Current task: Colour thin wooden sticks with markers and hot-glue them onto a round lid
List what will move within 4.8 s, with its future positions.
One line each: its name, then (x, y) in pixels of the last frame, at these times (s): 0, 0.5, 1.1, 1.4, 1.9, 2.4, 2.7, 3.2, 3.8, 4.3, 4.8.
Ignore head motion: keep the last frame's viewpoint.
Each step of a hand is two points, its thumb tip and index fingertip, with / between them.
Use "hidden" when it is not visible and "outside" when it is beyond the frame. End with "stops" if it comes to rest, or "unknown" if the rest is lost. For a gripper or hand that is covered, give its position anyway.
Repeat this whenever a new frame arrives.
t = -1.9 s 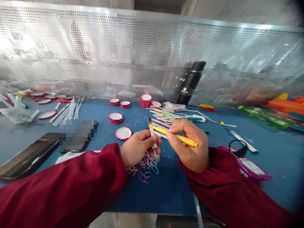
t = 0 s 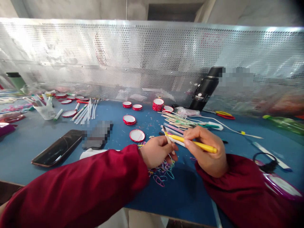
white stick with coloured tip: (168, 139) (168, 138) (167, 137) (167, 138) (167, 139) (165, 136) stops
yellow marker: (194, 143) (193, 143) (192, 143) (193, 143) (192, 143) (188, 140) (191, 141) stops
left hand: (177, 145)/(177, 149) (176, 145)/(177, 150) (176, 145)/(178, 149) (178, 145)/(177, 149) (179, 144)/(176, 149) (175, 144)/(171, 147) (175, 144)/(172, 148) (175, 142)/(171, 145) (176, 142)/(172, 146) (174, 141)/(171, 145) (172, 140)/(171, 145)

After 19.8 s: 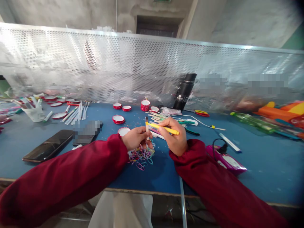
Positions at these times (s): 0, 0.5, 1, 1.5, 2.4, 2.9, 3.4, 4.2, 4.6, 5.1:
white stick with coloured tip: (147, 127) (147, 128) (147, 128) (147, 129) (138, 118) (136, 112) (157, 142) (135, 116) (129, 112) (132, 113)
yellow marker: (164, 129) (164, 128) (164, 129) (164, 129) (165, 127) (155, 126) (162, 125) (153, 121) (152, 120) (146, 124)
left hand: (154, 132)/(152, 137) (154, 132)/(152, 137) (153, 132)/(152, 138) (153, 133)/(152, 138) (142, 120)/(143, 124) (139, 112)/(141, 119) (164, 146)/(161, 151) (146, 120)/(144, 120) (138, 113)/(140, 113) (141, 114)/(142, 115)
right hand: (159, 128)/(159, 128) (159, 128)/(159, 128) (159, 128)/(160, 128) (160, 128)/(159, 128) (161, 125)/(162, 124) (150, 127)/(148, 125) (160, 126)/(161, 123) (146, 123)/(149, 127) (151, 119)/(147, 123) (146, 124)/(145, 129)

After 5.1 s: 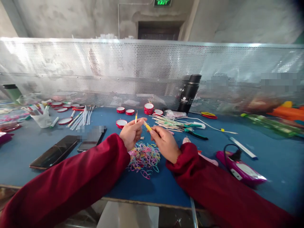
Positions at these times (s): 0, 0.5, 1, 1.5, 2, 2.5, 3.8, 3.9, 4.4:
yellow marker: (150, 129) (152, 130) (165, 137) (162, 143) stops
left hand: (145, 120)/(146, 120) (148, 120)/(148, 122) (143, 124)/(144, 126) stops
right hand: (150, 130)/(150, 134) (151, 128)/(148, 132) (163, 136)/(166, 137) (170, 133)/(171, 135) (165, 141)/(166, 142) (167, 136)/(170, 138) (174, 131)/(173, 132) stops

